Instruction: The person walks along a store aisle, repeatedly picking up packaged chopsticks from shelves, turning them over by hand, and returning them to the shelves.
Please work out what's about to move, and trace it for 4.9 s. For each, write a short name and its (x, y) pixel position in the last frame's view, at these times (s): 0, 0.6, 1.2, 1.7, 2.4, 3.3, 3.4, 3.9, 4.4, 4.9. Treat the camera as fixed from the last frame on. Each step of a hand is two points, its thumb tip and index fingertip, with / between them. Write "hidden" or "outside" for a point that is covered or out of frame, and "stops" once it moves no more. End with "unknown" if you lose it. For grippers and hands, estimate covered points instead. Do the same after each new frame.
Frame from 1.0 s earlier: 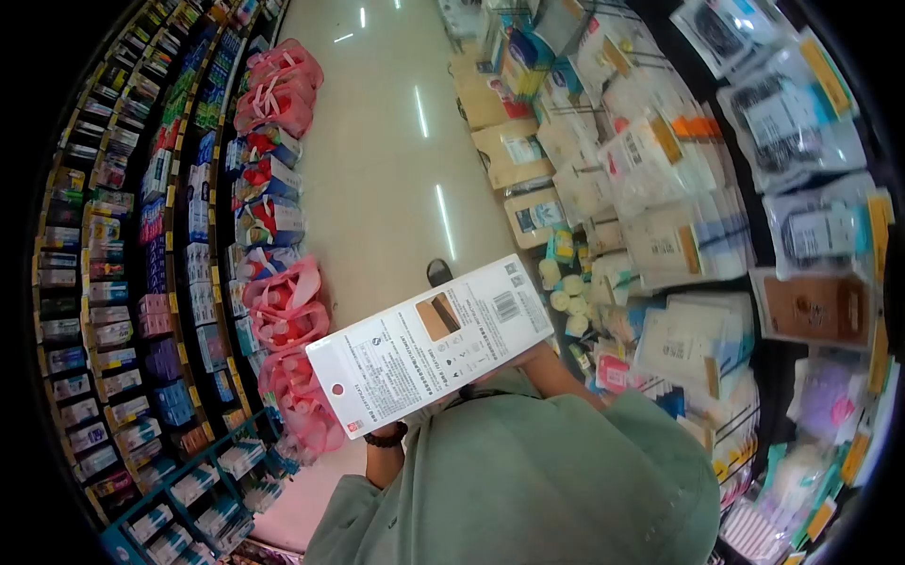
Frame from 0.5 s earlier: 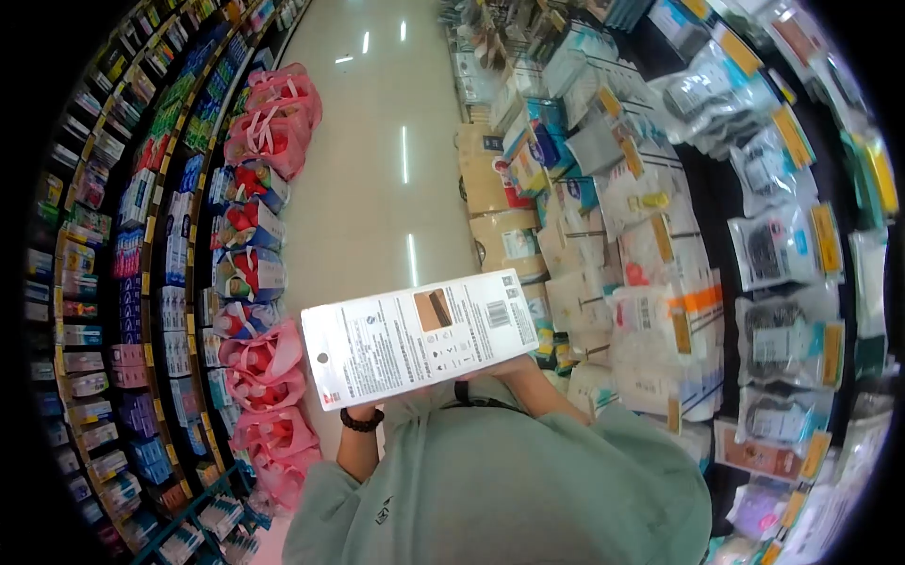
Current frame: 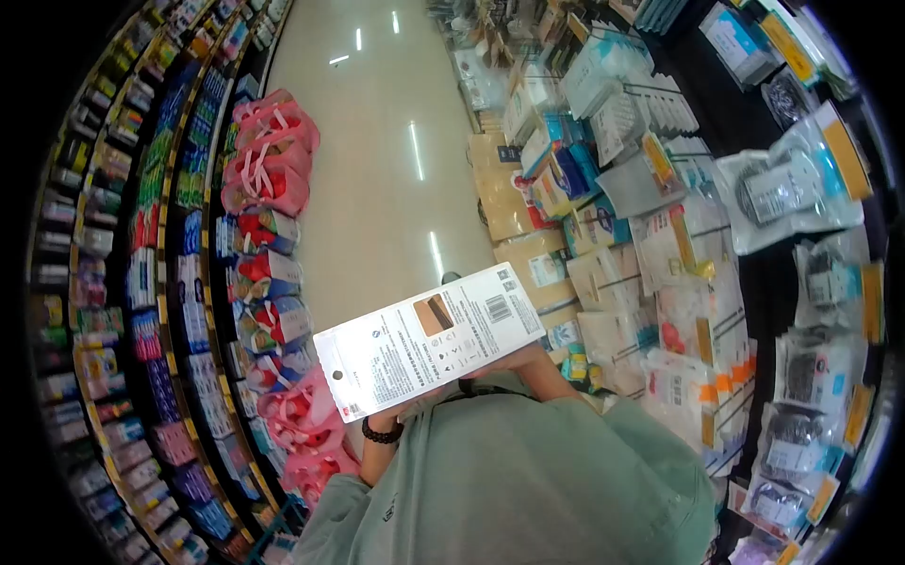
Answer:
pack of black chopsticks with gold bands on white card: (430, 342) (400, 127) (375, 19) outside outside outside outside outside outside outside
left hand: (392, 371)/(388, 325) (382, 147)/(389, 136) (356, 20)/(372, 19) outside outside outside outside outside outside outside
right hand: (470, 377)/(455, 324) (444, 155)/(439, 112) (407, 40)/(409, 21) outside outside outside outside outside outside outside

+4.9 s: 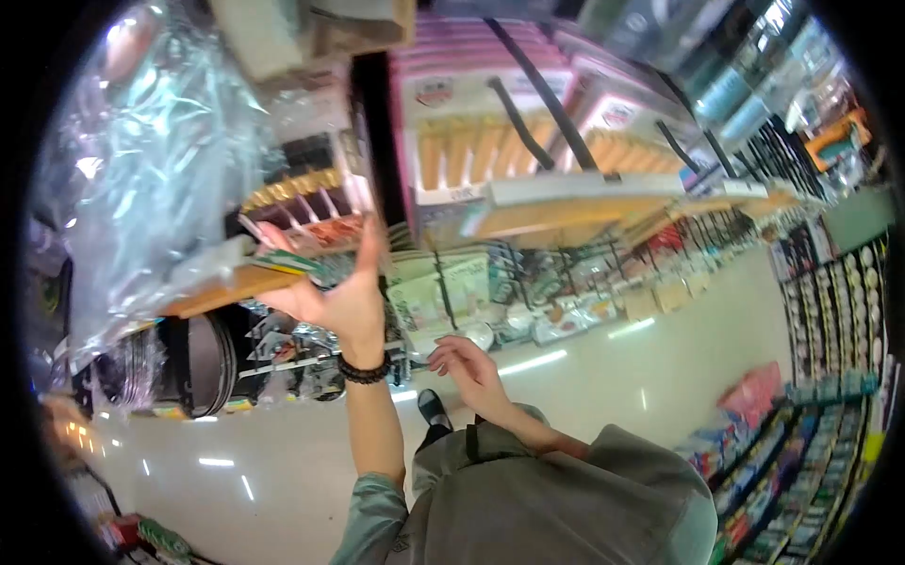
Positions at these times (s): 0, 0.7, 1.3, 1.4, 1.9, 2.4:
pack of black chopsticks with gold bands on white card: (311, 206) (428, 263) hidden hidden hidden hidden
left hand: (372, 224)/(268, 224) (592, 419)/(601, 389) (707, 449)/(718, 439) (713, 445)/(723, 437) (757, 391)/(764, 385) (771, 370)/(778, 364)
right hand: (447, 361)/(437, 341) (655, 394)/(653, 380) (719, 429)/(718, 419) (724, 431)/(722, 420) (763, 390)/(759, 384) (773, 362)/(769, 357)

